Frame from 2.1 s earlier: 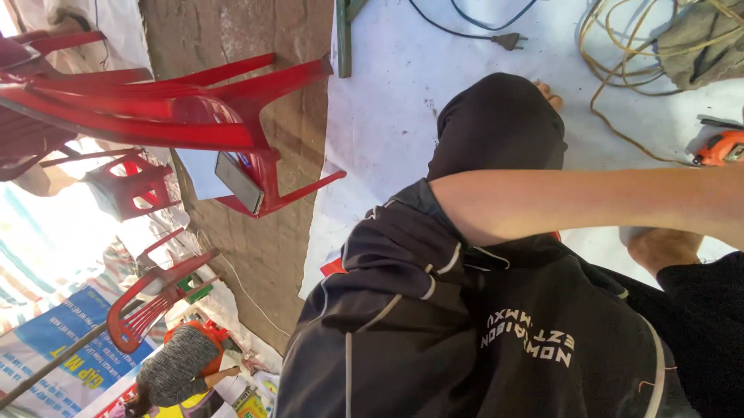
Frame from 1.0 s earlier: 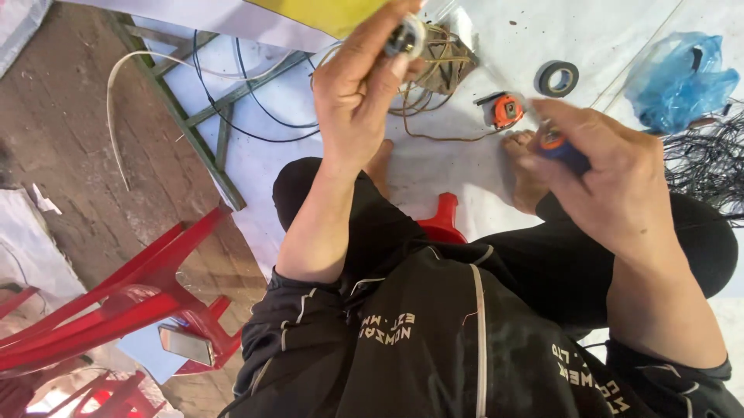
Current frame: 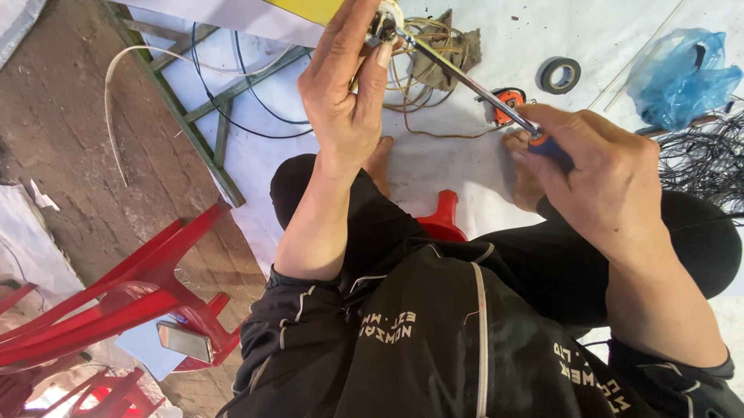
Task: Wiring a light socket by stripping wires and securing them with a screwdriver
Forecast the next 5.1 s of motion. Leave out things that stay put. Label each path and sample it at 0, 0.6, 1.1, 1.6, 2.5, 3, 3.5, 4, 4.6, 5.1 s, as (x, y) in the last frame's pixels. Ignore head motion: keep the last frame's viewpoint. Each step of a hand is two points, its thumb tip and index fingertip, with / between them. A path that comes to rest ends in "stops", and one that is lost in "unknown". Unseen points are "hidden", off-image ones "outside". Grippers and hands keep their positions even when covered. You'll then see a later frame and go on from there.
blue-handled screwdriver: (505, 110) (501, 116) (503, 107) (498, 109) (487, 109) (483, 115) (471, 119) (463, 119) (470, 101) (460, 139)
white ceramic light socket core: (385, 22) (379, 25) (367, 26) (367, 27) (359, 27) (359, 25) (356, 23) (358, 24) (346, 21) (352, 25)
left hand: (390, 48)/(372, 2) (386, 50)/(361, 5) (372, 48)/(348, 8) (372, 47)/(347, 9) (364, 46)/(336, 11) (365, 53)/(340, 10) (351, 40)/(339, 11) (354, 44)/(340, 12) (351, 38)/(330, 5) (354, 43)/(340, 11)
right hand: (525, 153)/(532, 104) (524, 157)/(533, 121) (515, 136)/(552, 105) (516, 140)/(540, 107) (513, 156)/(540, 106) (517, 160)/(515, 115) (512, 162)/(497, 134) (494, 177)/(489, 139) (493, 133)/(502, 96) (496, 174)/(462, 143)

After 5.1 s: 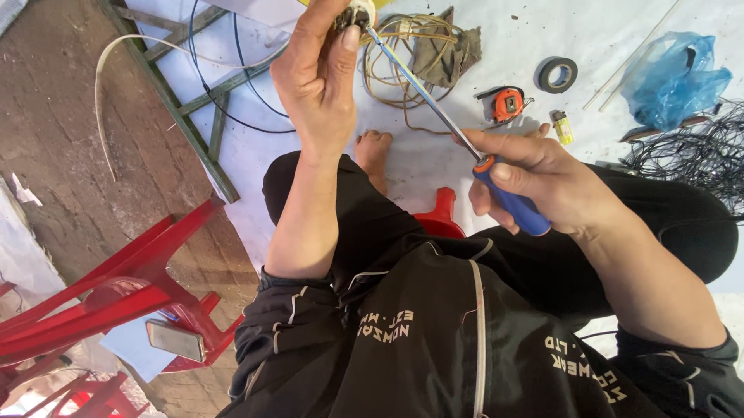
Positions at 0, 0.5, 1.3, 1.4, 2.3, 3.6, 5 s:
blue-handled screwdriver: (459, 135) (493, 128) (551, 48) (550, 65) (525, 101) stops
white ceramic light socket core: (356, 15) outside (383, 35) (366, 65) hidden (533, 23) (519, 58)
white socket cap: hidden hidden hidden hidden (421, 58) (577, 43) (567, 69)
coiled tan electrical wire: (405, 64) (409, 69) (443, 71) (451, 64) (447, 71) (512, 113) (473, 10)
left hand: (357, 34)/(344, 0) (351, 14)/outside (390, 70)/outside (371, 107)/(333, 16) unknown
right hand: (495, 170)/(462, 138) (498, 161)/(472, 115) (521, 66)/(518, 56) (521, 82)/(523, 70) (407, 67)/(420, 47) (526, 74)/(601, 9) (546, 87)/(561, 47)

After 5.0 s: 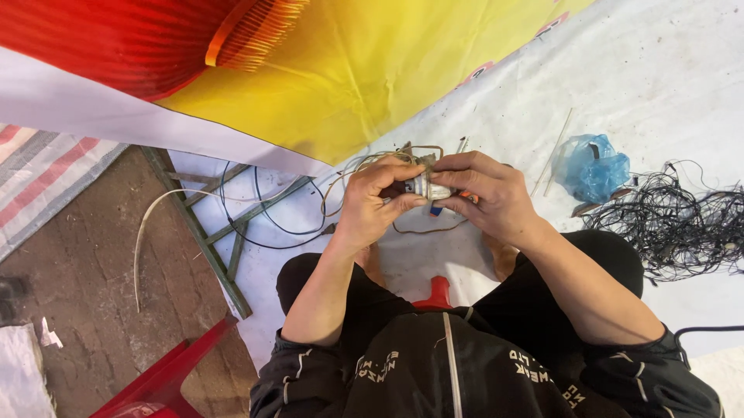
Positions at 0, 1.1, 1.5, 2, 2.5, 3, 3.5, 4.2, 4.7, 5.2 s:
white socket cap: (439, 187) (447, 182) (449, 180) (441, 184) (442, 181) (454, 185) (461, 187) stops
coiled tan electrical wire: (378, 163) (376, 165) (380, 161) (387, 154) (388, 153) (414, 143) (414, 148) (406, 150) (409, 147) (391, 158)
left hand: (426, 197)/(420, 164) (435, 201)/(427, 160) (437, 194)/(430, 158) (437, 198)/(425, 160) (430, 197)/(428, 171) (421, 187)/(416, 164) (426, 189)/(423, 173) (423, 193)/(417, 155) (426, 199)/(412, 150) (425, 199)/(413, 160)
right hand: (432, 198)/(431, 176) (441, 189)/(440, 172) (437, 191)/(440, 163) (431, 192)/(433, 171) (435, 198)/(435, 166) (432, 195)/(431, 174) (433, 190)/(436, 175) (435, 190)/(434, 176) (435, 194)/(433, 179) (456, 208)/(435, 173)

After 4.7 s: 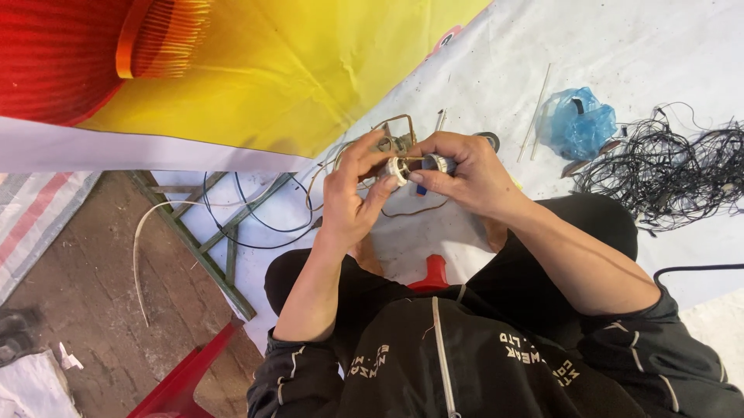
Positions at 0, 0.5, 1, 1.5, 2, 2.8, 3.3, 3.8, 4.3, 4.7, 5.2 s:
white ceramic light socket core: (394, 172) (382, 169) (393, 183) (404, 183) (403, 186) (399, 182) (400, 179) stops
white socket cap: (435, 165) (437, 166) (440, 175) (448, 173) (446, 177) (445, 176) (445, 174) stops
coiled tan electrical wire: (378, 132) (360, 146) (350, 155) (349, 154) (350, 153) (347, 152) stops
left hand: (402, 185)/(380, 135) (401, 185)/(383, 145) (408, 193)/(398, 163) (417, 194)/(411, 163) (418, 200)/(406, 171) (413, 198)/(400, 160) (407, 192)/(399, 153) (407, 192)/(398, 144) (420, 199)/(397, 141) (405, 186)/(395, 142) (397, 178)/(402, 158)
right hand: (413, 178)/(409, 163) (434, 191)/(410, 155) (425, 207)/(412, 166) (420, 191)/(415, 168) (414, 195)/(412, 173) stops

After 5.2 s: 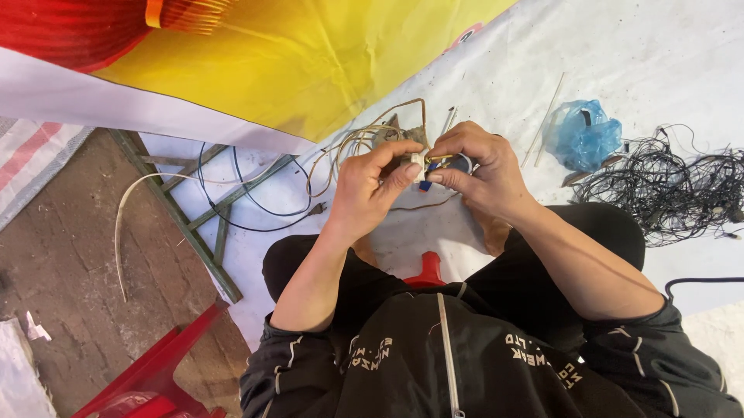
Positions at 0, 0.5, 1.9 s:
left hand: (415, 168)/(421, 148) (423, 170)/(419, 131) (426, 192)/(416, 158)
right hand: (427, 182)/(430, 159) (432, 178)/(434, 157) (457, 190)/(458, 158)

